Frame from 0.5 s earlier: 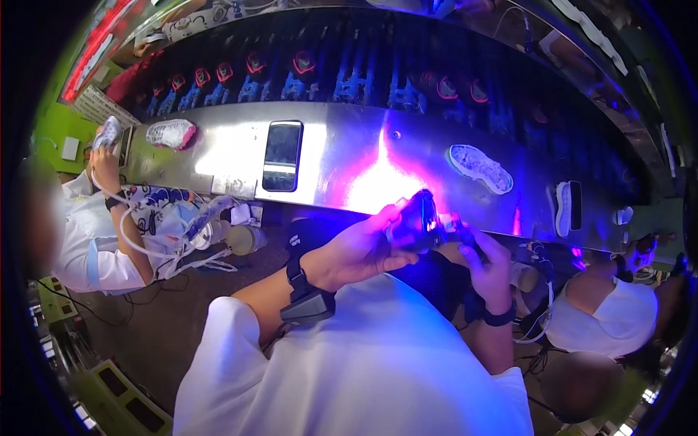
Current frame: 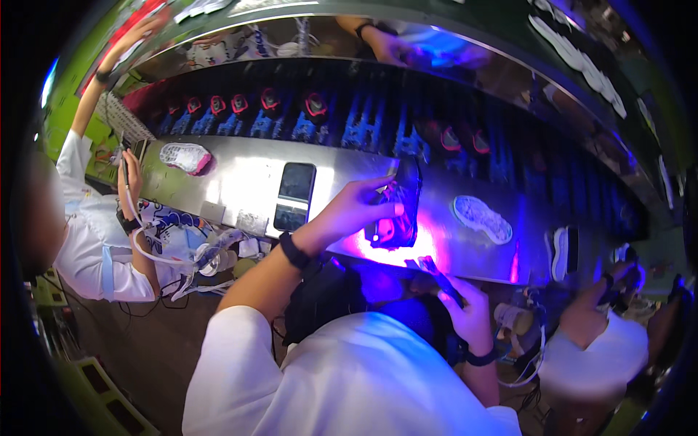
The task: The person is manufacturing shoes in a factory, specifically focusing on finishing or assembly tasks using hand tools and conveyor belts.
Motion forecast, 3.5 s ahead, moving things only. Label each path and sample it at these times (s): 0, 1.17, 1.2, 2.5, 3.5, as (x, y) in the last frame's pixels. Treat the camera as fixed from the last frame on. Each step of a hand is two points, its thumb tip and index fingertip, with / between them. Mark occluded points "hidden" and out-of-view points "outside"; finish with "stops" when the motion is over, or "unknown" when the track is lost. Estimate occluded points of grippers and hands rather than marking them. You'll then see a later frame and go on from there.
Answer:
black shoe with red collar: (397, 207) (431, 133) (429, 131) (494, 155) (494, 155)
black shoe with red collar: (315, 102) (315, 102) (315, 102) (432, 223) (469, 301)
black-handled brush: (441, 280) (484, 271) (482, 270) (486, 269) (485, 288)
left hand: (401, 207)/(401, 184) (439, 149)/(427, 121) (434, 144)/(422, 117) (396, 250)/(424, 212) (435, 301)/(459, 293)
right hand: (443, 295)/(448, 274) (481, 289)/(487, 273) (480, 288)/(486, 273) (483, 284)/(488, 272) (482, 300)/(491, 279)

